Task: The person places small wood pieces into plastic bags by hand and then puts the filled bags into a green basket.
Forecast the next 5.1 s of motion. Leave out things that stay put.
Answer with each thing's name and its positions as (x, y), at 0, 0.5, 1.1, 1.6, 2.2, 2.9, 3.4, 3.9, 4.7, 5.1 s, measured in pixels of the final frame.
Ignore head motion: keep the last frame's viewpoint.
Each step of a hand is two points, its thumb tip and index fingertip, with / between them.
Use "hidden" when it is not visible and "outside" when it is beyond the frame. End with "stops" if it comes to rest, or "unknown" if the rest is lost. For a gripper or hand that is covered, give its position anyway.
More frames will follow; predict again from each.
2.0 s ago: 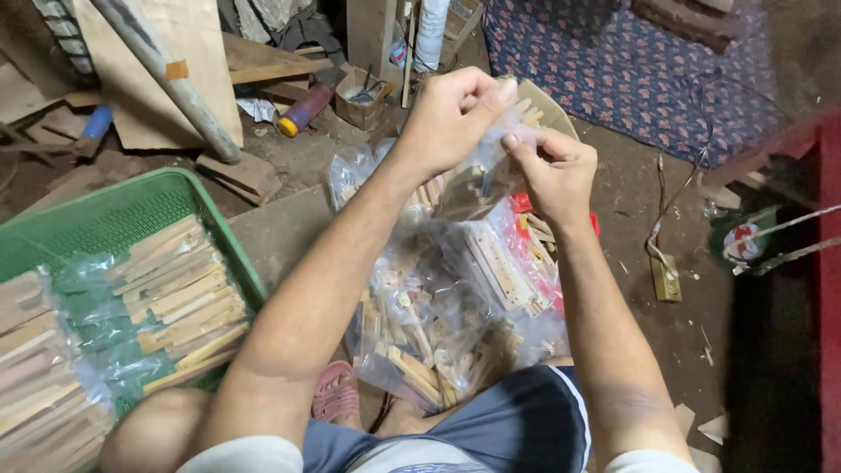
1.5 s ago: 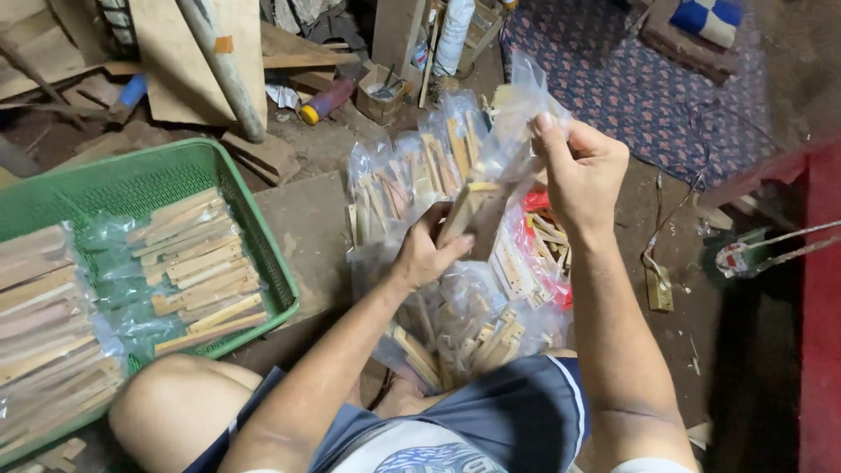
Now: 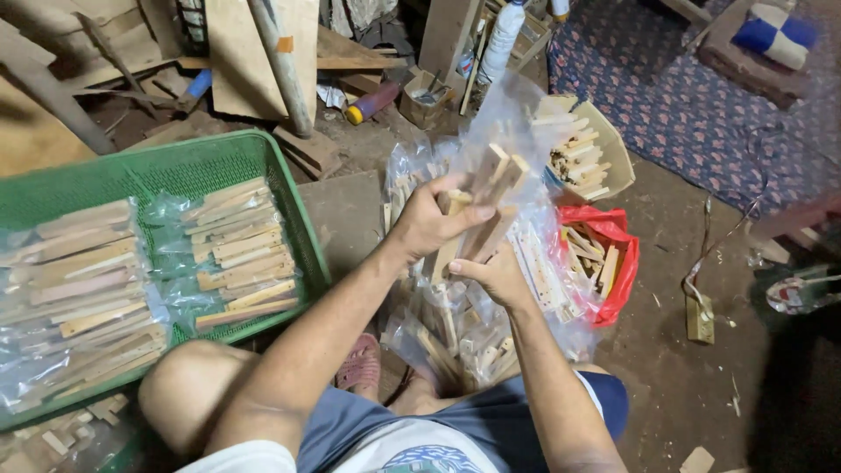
clear plastic bag of wood pieces: (484, 204) (464, 220) (466, 234) (472, 232) (498, 246) (412, 255) (207, 277) (237, 288) (297, 282) (297, 282)
clear plastic bag of wood pieces: (541, 269) (541, 269) (541, 269) (541, 269) (541, 269) (541, 269) (541, 269) (541, 269) (529, 258) (527, 262)
left hand: (489, 215)/(478, 190) (503, 199)/(489, 60) (480, 143)/(482, 148) (481, 251)/(463, 221) (494, 196)/(496, 184) (369, 205)/(379, 210) (127, 271)/(137, 272) (187, 280)/(173, 284) (487, 257)/(490, 256) (494, 265)/(494, 265)
right hand: (450, 274)/(458, 252) (458, 272)/(462, 271) (460, 279)/(469, 284) (483, 276)/(474, 268) (509, 268)/(495, 263) (452, 265)/(448, 263) (259, 268)/(269, 268) (282, 280)/(282, 261) (544, 273)/(563, 264) (533, 273)/(547, 273)

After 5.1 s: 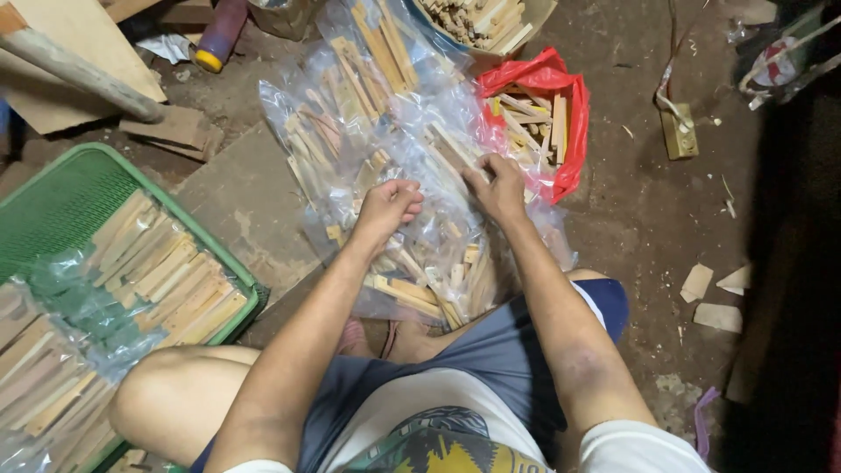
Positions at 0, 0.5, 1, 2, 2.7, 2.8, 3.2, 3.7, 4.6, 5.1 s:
clear plastic bag of wood pieces: (457, 158) (445, 177) (482, 197) (513, 199) (510, 196) (507, 198) (504, 192) (498, 170) (487, 152) (488, 156)
pale wooden strip with holes: hidden hidden hidden hidden hidden hidden hidden hidden (562, 130) (628, 86)
left hand: (411, 188)/(415, 185) (412, 137)/(414, 143) (474, 154)/(472, 166) (496, 160)/(492, 179) (492, 156)/(489, 177) (491, 154)/(490, 172) (488, 165)/(476, 171) (470, 143)/(476, 151) (468, 121)/(469, 124) (472, 123)/(473, 136)
right hand: (464, 174)/(479, 168) (468, 204)/(477, 194) (509, 141)/(512, 142) (555, 156)/(554, 149) (521, 210)/(541, 195) (522, 206)/(540, 191) (535, 157)/(537, 158) (571, 93)/(566, 114) (557, 156)/(565, 170) (690, 79)/(680, 73)

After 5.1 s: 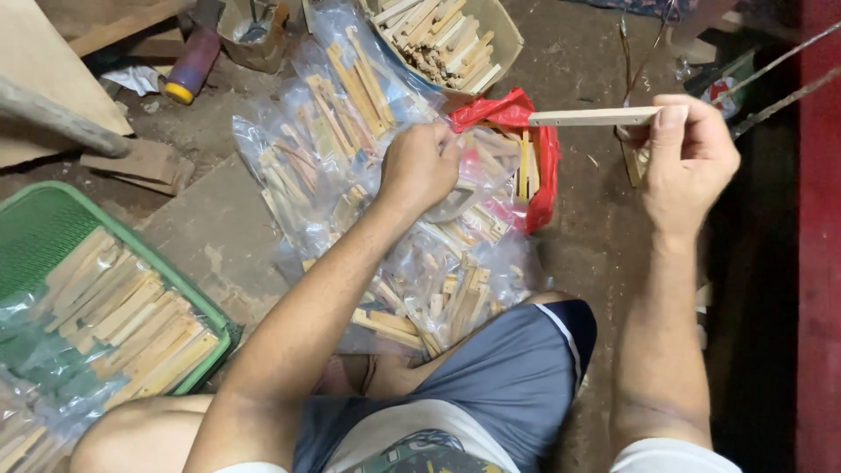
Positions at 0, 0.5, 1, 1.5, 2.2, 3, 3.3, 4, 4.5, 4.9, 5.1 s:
clear plastic bag of wood pieces: (467, 177) (468, 190) (477, 175) (470, 173) (453, 163) (425, 54) (424, 61) (426, 55) (433, 66) (435, 61) (434, 55)
pale wooden strip with holes: (598, 117) (488, 141) hidden hidden hidden hidden hidden hidden hidden hidden hidden
yellow wooden strip with holes: (523, 164) (523, 160) (523, 158) (612, 106) hidden hidden hidden hidden hidden hidden hidden
flat light wooden slat: hidden hidden hidden hidden hidden hidden hidden outside (459, 46) hidden hidden
left hand: (451, 149)/(452, 162) (454, 143)/(459, 148) (453, 146)/(458, 152) (449, 143)/(452, 155) (435, 122)/(443, 125) (407, 1)/(417, 11) (405, 13)/(414, 23) (399, 29)/(410, 35) (412, 34)/(418, 43) (407, 25)/(416, 25) (407, 25)/(416, 25)
right hand: (654, 112)/(644, 106) (496, 159)/(497, 154) (520, 183)/(529, 185) (651, 116)/(652, 114) (540, 86)/(534, 93) (476, 54)/(483, 61) (482, 49)/(490, 62) outside (479, 23)/(484, 6) (492, 49)/(501, 48) (474, 58)/(483, 56)

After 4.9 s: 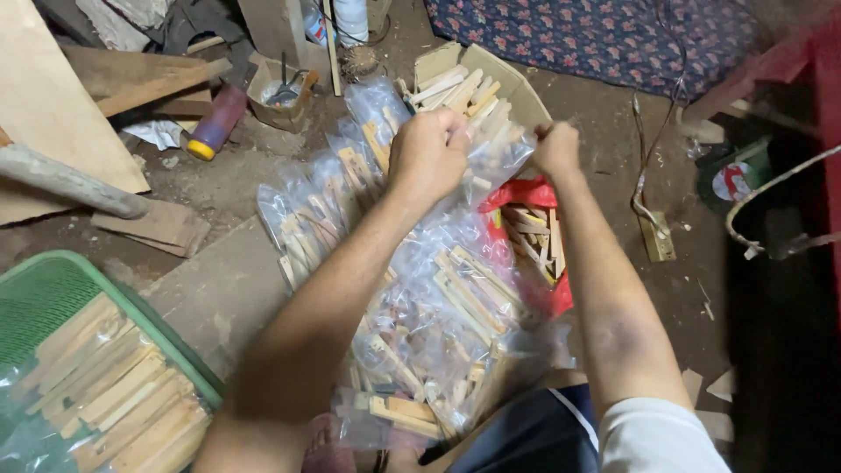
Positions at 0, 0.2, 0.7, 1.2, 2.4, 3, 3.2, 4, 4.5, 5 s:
clear plastic bag of wood pieces: (489, 168) (488, 161) (489, 154) (479, 173) (413, 273) (400, 428) (395, 380) (423, 342) (390, 324) (353, 377)
flat light wooden slat: hidden hidden (579, 79) (491, 139) hidden hidden hidden hidden hidden hidden
left hand: (465, 135)/(472, 134) (465, 136)/(472, 134) (467, 134)/(472, 136) (465, 139)/(470, 142) (395, 315)/(392, 267) (323, 391)/(405, 319) (349, 345)/(382, 294) (452, 362)/(429, 302) (411, 325)/(381, 279) (363, 321)/(352, 296)
right hand: (527, 136)/(535, 135) (508, 141)/(516, 140) (603, 76)/(600, 71) (493, 171)/(491, 152) (572, 244)/(584, 228) (588, 252)/(592, 247) (559, 256)/(562, 252) (503, 331)/(532, 232) (392, 354)/(402, 323) (368, 373)/(376, 353)

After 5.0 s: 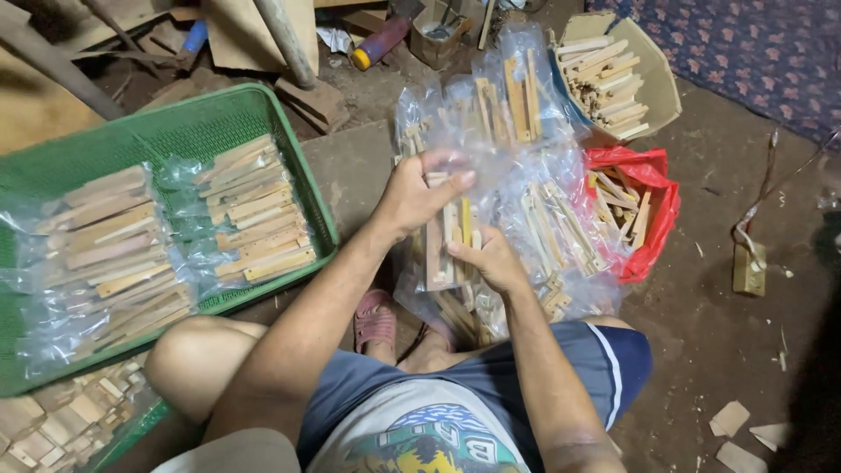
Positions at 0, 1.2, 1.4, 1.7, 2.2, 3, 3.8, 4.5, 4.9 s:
clear plastic bag of wood pieces: (449, 221) (454, 206) (458, 203) (380, 213) (247, 216) (265, 222) (269, 210) stops
clear plastic bag of wood pieces: (545, 300) (545, 300) (545, 300) (545, 300) (545, 300) (545, 300) (545, 300) (574, 307) (579, 267)
yellow wooden strip with holes: (465, 221) (479, 216) (473, 216) (391, 213) (246, 200) hidden (275, 207) stops
left hand: (473, 178)/(466, 164) (449, 108)/(428, 88) (450, 172)/(435, 144) (307, 175)/(309, 176) (139, 213)/(146, 222) (303, 191)/(292, 178) (485, 257)/(486, 245) (583, 274)/(572, 244) (588, 225)/(586, 230)
right hand: (447, 249)/(456, 239) (481, 243)/(470, 225) (477, 241)/(465, 229) (410, 236)/(409, 238) (273, 203)/(281, 200) (429, 215)/(430, 208) (649, 283)/(654, 283) (613, 309)/(611, 302) (624, 255)/(631, 239)

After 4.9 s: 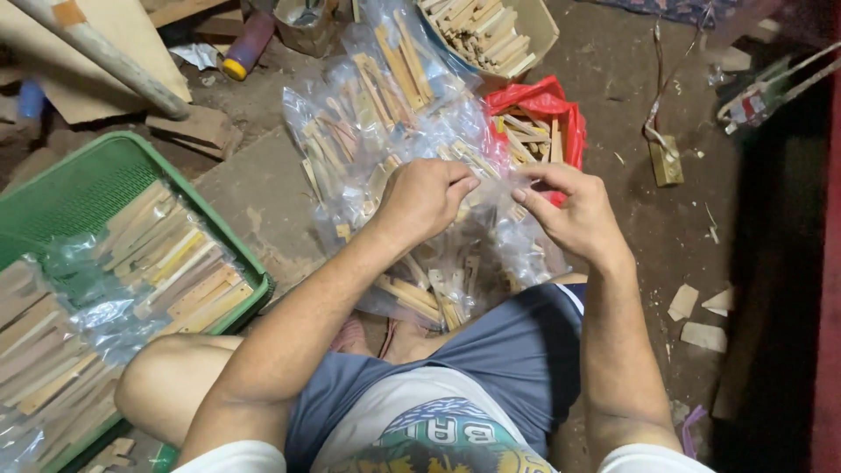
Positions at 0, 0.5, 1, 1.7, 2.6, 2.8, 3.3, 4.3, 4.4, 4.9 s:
clear plastic bag of wood pieces: (484, 223) (452, 191) (447, 181) (445, 221) (426, 144) (424, 153) (430, 151) (438, 211) (437, 218) (446, 220)
left hand: (472, 183)/(474, 188) (442, 152)/(441, 157) (426, 129)/(423, 139) (435, 217)/(435, 198) (423, 210)/(422, 192) (418, 213)/(417, 197) (421, 208)/(417, 189) (445, 154)/(412, 153) (456, 160)/(414, 152) (427, 181)/(429, 158)
right hand: (513, 202)/(514, 185) (490, 193)/(494, 164) (478, 190)/(487, 178) (463, 198)/(472, 195) (466, 121)/(476, 125) (459, 126)/(467, 127) (458, 115)/(464, 120) (444, 216)/(458, 208) (443, 222)/(457, 214) (461, 187)/(485, 201)

